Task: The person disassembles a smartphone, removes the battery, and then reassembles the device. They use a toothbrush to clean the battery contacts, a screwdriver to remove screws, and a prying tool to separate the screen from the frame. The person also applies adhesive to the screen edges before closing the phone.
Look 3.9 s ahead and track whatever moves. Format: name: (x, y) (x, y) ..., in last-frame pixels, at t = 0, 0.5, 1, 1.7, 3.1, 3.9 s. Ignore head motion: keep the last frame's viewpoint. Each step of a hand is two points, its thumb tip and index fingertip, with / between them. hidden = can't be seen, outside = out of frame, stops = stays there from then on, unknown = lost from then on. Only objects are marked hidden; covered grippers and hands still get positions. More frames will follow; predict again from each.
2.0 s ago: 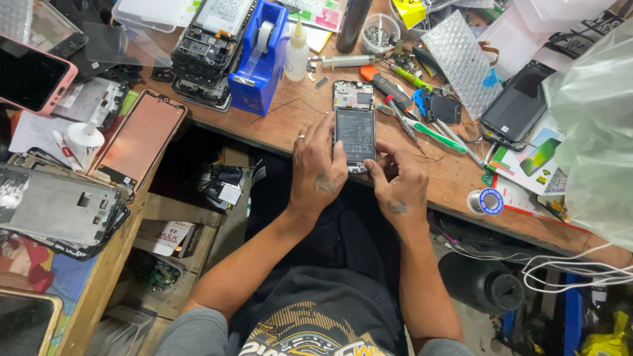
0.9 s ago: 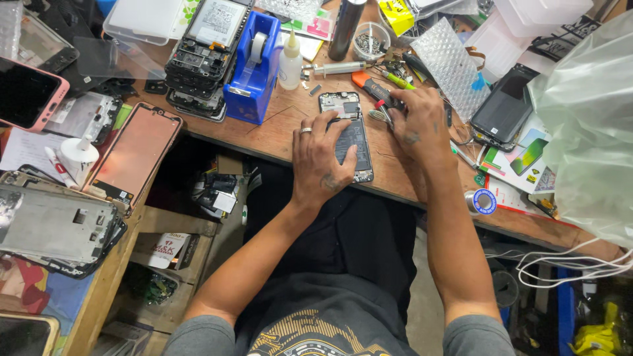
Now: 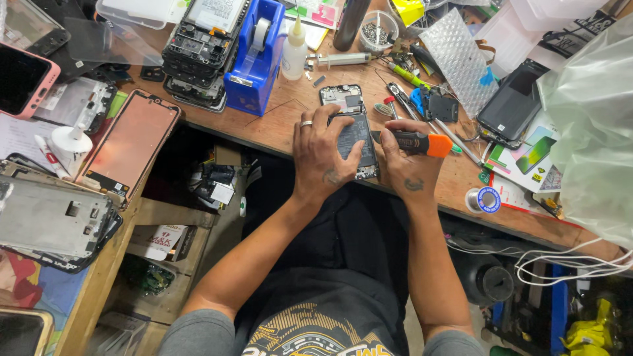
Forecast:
orange and black opener pry tool: (415, 142) (409, 143) (395, 145) (412, 134) (401, 152) (395, 152)
left hand: (360, 145)/(350, 121) (361, 145)/(350, 121) (363, 143)/(348, 120) (363, 144)/(348, 122) (351, 141)/(345, 119) (369, 166)/(346, 106)
right hand: (384, 133)/(392, 124) (379, 132)/(386, 128) (374, 129)/(382, 125) (384, 122)/(391, 122) (396, 161)/(398, 139) (386, 160)/(392, 136)

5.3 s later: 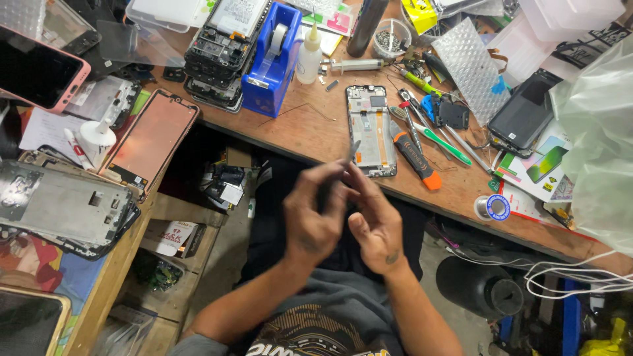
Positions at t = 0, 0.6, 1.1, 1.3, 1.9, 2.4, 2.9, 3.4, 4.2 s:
black phone battery: (338, 178) (362, 182) (228, 207) (227, 203) hidden hidden hidden hidden hidden
orange and black opener pry tool: (415, 157) (415, 157) (415, 157) (415, 157) (415, 157) (426, 147) (451, 155) stops
left hand: (342, 183)/(337, 162) (343, 188)/(340, 185) (222, 205)/(223, 208) (225, 199)/(225, 201) (237, 177)/(241, 169) (369, 155)/(369, 124) (358, 152)/(364, 124) (357, 144)/(367, 140) (349, 152)/(368, 121)
right hand: (354, 212)/(361, 174) (367, 190)/(359, 174) (334, 200)/(332, 181) (330, 202)/(329, 183) (379, 174)/(384, 162) (406, 159)/(411, 145) (380, 151)/(391, 146) (385, 176)/(378, 162) (374, 149)/(378, 145)

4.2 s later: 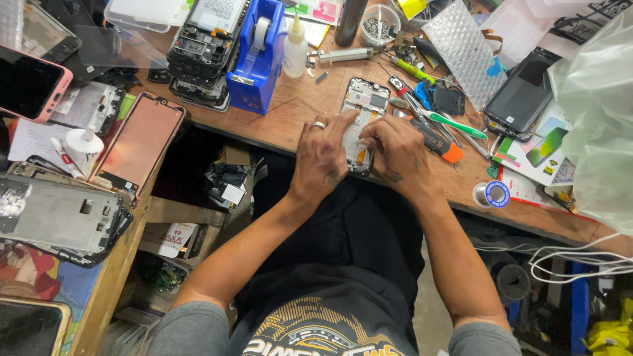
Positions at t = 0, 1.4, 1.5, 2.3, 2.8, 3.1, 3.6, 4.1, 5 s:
opened smartphone frame with black screen: (361, 125) (358, 125) (358, 125) (358, 123) (357, 112) (363, 110) (362, 115) (366, 112) (372, 114)
translucent battery adhesive film: (356, 135) (352, 136) (351, 137) (362, 130) (370, 120) (369, 124) (367, 131) (358, 130) (358, 132)
left hand: (338, 145)/(356, 112) (370, 154)/(347, 117) (368, 152)/(347, 116) (365, 134)/(358, 117) (371, 108)/(366, 107) (375, 115)/(371, 113) (369, 117)/(366, 122) (347, 110)/(346, 116) (366, 115)/(350, 132)
right hand: (365, 140)/(369, 136) (371, 133)/(366, 129) (366, 130)/(364, 127) (391, 128)/(391, 120) (379, 119)/(385, 105) (383, 112)/(383, 97) (386, 106)/(375, 108) (391, 103)/(376, 108) (378, 108)/(381, 105)

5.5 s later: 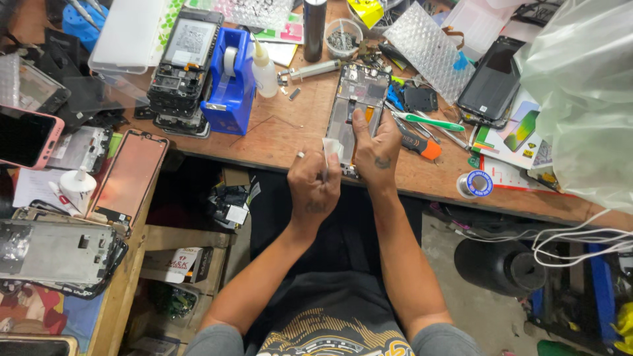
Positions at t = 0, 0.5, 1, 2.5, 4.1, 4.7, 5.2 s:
opened smartphone frame with black screen: (355, 119) (357, 115) (349, 119) (326, 135) (342, 135) (327, 135) (326, 134)
translucent battery adhesive film: (332, 151) (337, 210) (301, 163) (316, 160) hidden hidden hidden
orange flex cable: (368, 118) (368, 118) (368, 118) (368, 118) (368, 118) (368, 118) (331, 140)
left hand: (333, 152)/(322, 173) (334, 195)/(320, 215) (315, 151)/(312, 140) (308, 151)/(306, 149) (327, 158)/(328, 143) (322, 133)/(319, 117) (325, 135)/(324, 120)
right hand: (357, 108)/(356, 104) (357, 106)/(357, 103) (343, 114)/(364, 93) (322, 133)/(346, 97) outside (430, 216)/(428, 200) (334, 114)/(331, 108)

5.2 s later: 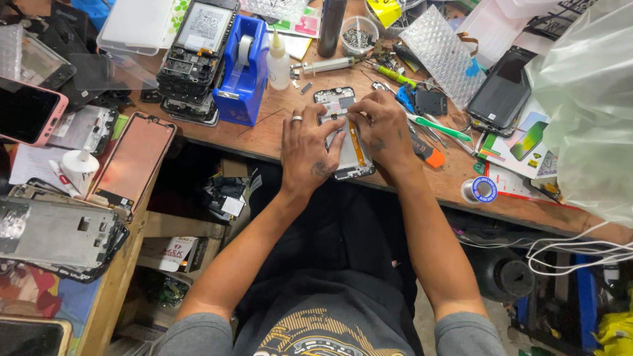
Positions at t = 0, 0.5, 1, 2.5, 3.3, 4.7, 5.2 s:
opened smartphone frame with black screen: (343, 133) (342, 131) (344, 133) (341, 126) (351, 126) (354, 109) (339, 118)
orange and black opener pry tool: (422, 147) (422, 147) (422, 147) (422, 147) (422, 147) (422, 147) (407, 133)
left hand: (343, 135)/(342, 119) (343, 134)/(342, 121) (342, 134)/(342, 121) (316, 128)/(321, 98) (339, 125)/(340, 105) (348, 132)/(341, 99) (327, 114)/(323, 103)
right hand: (352, 114)/(350, 108) (367, 127)/(366, 122) (400, 138)/(405, 140) (360, 140)/(364, 123) (361, 121)/(365, 105) (353, 160)/(361, 119) (397, 141)/(402, 124)

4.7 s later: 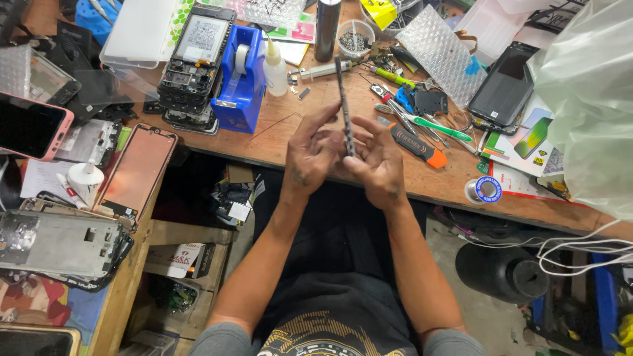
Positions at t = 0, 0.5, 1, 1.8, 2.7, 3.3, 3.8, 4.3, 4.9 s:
opened smartphone frame with black screen: (345, 111) (332, 121) (335, 129) (328, 138) (329, 151) (330, 152) (331, 151) (332, 152) (337, 152)
orange and black opener pry tool: (416, 144) (401, 132) (411, 146) (401, 152) (432, 135) (436, 135) (437, 138) (438, 138) (449, 145)
left hand: (341, 134)/(333, 102) (319, 117)/(316, 107) (323, 117)/(323, 107) (345, 162)/(327, 113) (340, 177)/(337, 120) (340, 178)/(337, 119) (341, 179)/(336, 121) (342, 178)/(337, 119) (344, 179)/(342, 118)
right hand: (346, 162)/(354, 121) (391, 142)/(395, 124) (413, 152)/(423, 143) (392, 155)/(394, 144) (396, 136)/(406, 124) (402, 136)/(411, 124) (399, 137)/(410, 125) (401, 137)/(405, 128) (406, 141)/(414, 133)

